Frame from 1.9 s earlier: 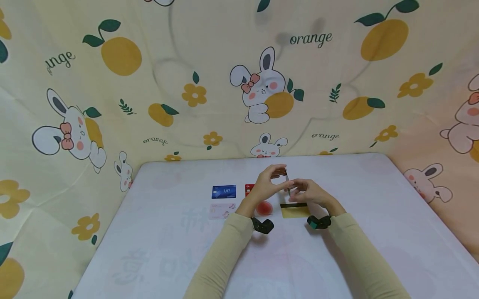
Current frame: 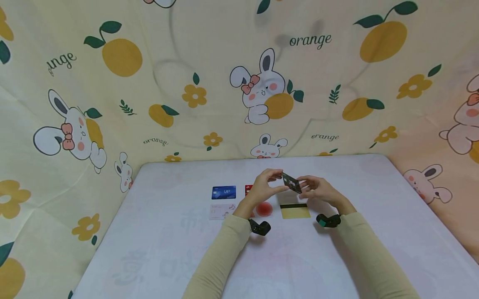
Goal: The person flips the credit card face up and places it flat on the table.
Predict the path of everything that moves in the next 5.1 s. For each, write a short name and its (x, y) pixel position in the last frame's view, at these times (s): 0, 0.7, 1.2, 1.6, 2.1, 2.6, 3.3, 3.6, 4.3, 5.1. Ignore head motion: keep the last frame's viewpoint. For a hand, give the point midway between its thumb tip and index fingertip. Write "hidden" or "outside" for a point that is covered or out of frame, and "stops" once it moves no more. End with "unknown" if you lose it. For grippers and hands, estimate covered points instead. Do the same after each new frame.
left hand: (290, 179) (288, 180) (288, 182) (287, 183) (287, 187) (287, 189) stops

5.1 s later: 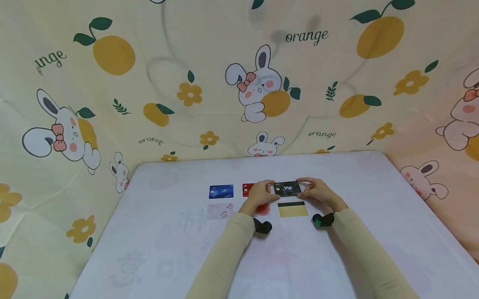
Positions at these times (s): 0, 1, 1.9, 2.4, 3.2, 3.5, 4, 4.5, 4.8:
left hand: (282, 189) (281, 189) (282, 189) (281, 189) (281, 191) (282, 193) (285, 200) (288, 207) (288, 207)
right hand: (302, 188) (301, 188) (301, 188) (301, 188) (303, 188) (305, 191) (307, 198) (307, 204) (307, 205)

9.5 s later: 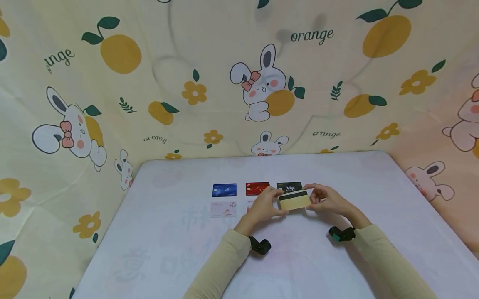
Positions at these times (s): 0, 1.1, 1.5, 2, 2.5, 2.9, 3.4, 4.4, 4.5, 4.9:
left hand: (291, 202) (297, 201) (299, 200) (299, 199) (299, 199) (300, 198) (300, 196) stops
right hand: (308, 198) (305, 200) (304, 199) (304, 199) (304, 199) (304, 199) (302, 202) (296, 204) stops

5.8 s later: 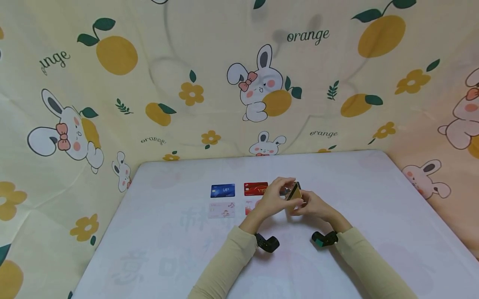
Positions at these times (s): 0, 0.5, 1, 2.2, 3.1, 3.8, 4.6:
left hand: (303, 190) (300, 187) (300, 187) (297, 188) (294, 189) (291, 191) (289, 194)
right hand: (294, 206) (293, 207) (294, 207) (299, 201) (304, 200) (306, 199) (308, 197)

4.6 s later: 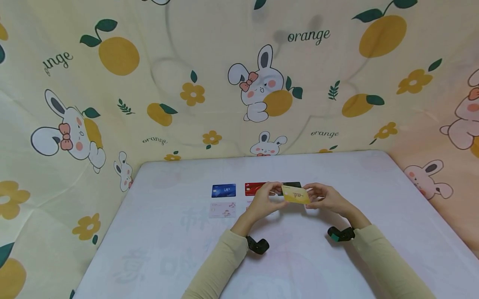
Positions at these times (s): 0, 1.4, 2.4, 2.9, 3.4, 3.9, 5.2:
gold card with magnetic stripe: (296, 194) (296, 199) (295, 201) (295, 202) stops
left hand: (290, 194) (289, 199) (287, 203) stops

